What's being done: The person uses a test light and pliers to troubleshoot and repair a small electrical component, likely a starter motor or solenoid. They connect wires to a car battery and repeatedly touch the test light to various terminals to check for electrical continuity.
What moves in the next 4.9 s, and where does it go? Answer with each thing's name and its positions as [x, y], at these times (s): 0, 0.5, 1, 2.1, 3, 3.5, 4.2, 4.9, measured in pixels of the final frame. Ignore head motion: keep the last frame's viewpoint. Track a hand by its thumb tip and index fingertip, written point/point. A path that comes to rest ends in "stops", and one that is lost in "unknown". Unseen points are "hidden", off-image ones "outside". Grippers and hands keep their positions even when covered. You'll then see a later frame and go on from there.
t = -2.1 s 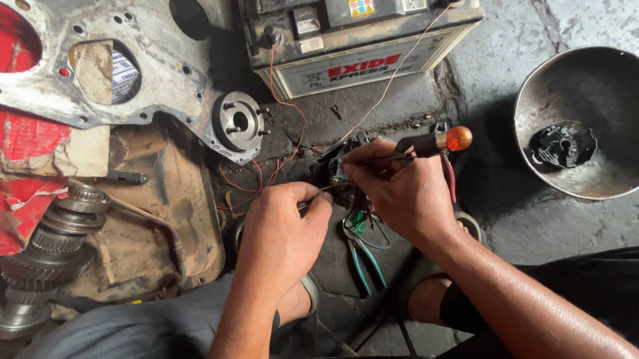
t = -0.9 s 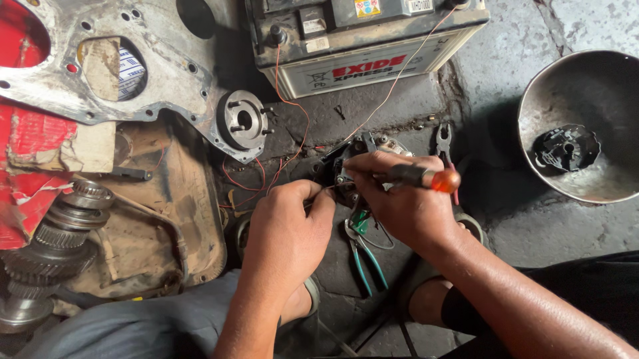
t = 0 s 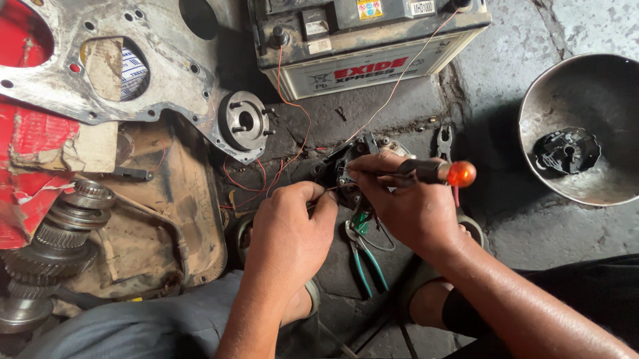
test light with amber bulb: [427, 172] [420, 177] [408, 177] [434, 138] stops
left hand: [332, 193]/[327, 202] [329, 195]/[326, 206] [312, 185]/[306, 198] [328, 196]/[323, 195] [323, 196]/[317, 202] stops

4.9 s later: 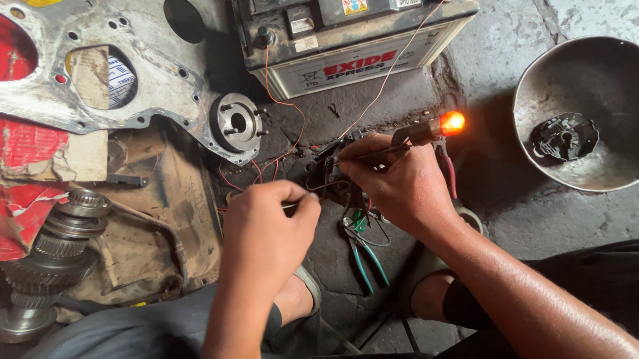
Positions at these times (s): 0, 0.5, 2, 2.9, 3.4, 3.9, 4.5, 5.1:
test light with amber bulb: [420, 133] [421, 133] [420, 132] [575, 99] outside outside outside outside
metal alternator: [342, 168] [342, 168] [342, 168] [342, 168] [366, 169] [361, 166] stops
thin orange-red wire: [302, 135] [300, 133] [302, 134] [305, 123] [304, 116] stops
left hand: [313, 193]/[306, 200] [327, 197]/[323, 202] [327, 194]/[323, 201] [292, 150]/[292, 147] [290, 171]/[292, 141] [289, 182]/[290, 162] [293, 154]/[281, 148] [299, 169]/[291, 167]
right hand: [344, 166]/[344, 161] [342, 168]/[342, 161] [343, 166]/[340, 157] [433, 123]/[434, 119] [538, 109]/[546, 96] [530, 108]/[537, 97] [498, 108]/[508, 102] [491, 120]/[502, 111]

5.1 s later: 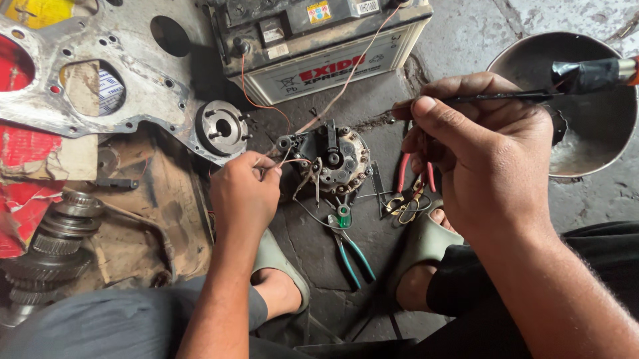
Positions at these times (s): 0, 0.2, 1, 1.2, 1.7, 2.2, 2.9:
test light with amber bulb: [571, 80] [549, 83] [427, 124] [416, 128] [413, 125] [414, 124] [417, 123]
thin pale pink wire: [348, 80] [330, 86] [343, 83] stops
left hand: [278, 167]/[271, 166] [275, 166]/[267, 164] [268, 142]/[260, 143] [271, 138]/[261, 141] [254, 131]/[261, 147] [269, 144]/[270, 145] [304, 168]/[303, 170]
right hand: [422, 105]/[431, 96] [411, 110]/[420, 104] [347, 162]/[349, 160] [338, 169]/[340, 165] [339, 171]/[342, 170] [338, 166]/[340, 160] [332, 167]/[334, 161]

